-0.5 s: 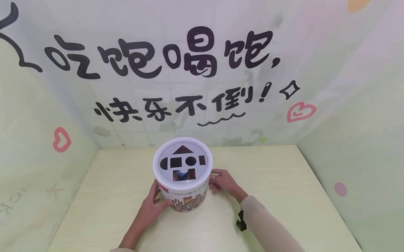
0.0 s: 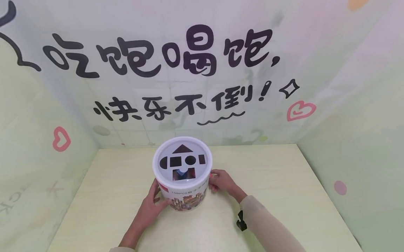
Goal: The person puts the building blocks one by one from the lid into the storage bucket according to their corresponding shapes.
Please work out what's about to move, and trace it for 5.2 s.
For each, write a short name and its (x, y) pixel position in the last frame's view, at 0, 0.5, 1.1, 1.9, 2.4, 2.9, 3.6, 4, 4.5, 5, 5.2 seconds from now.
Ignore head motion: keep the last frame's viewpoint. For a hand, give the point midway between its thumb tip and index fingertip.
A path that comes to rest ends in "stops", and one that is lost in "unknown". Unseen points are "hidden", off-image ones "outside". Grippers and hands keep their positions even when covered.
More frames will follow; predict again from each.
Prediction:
red cylinder block: (211, 178) (212, 177) (212, 175) (214, 173) (215, 171) (216, 170) (219, 162) (213, 162) (203, 162) (195, 158) (193, 157)
right hand: (202, 177) (202, 178) (202, 176) (203, 174) (204, 173) (205, 173) (208, 165) (202, 164) (193, 164) (186, 161) (183, 161)

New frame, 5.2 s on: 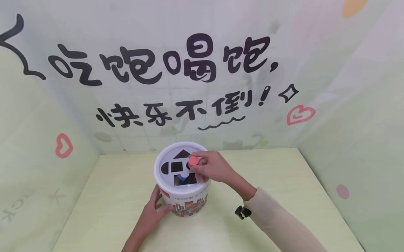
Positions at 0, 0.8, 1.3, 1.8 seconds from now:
right hand: (184, 165) (181, 164) (183, 160) (193, 151)

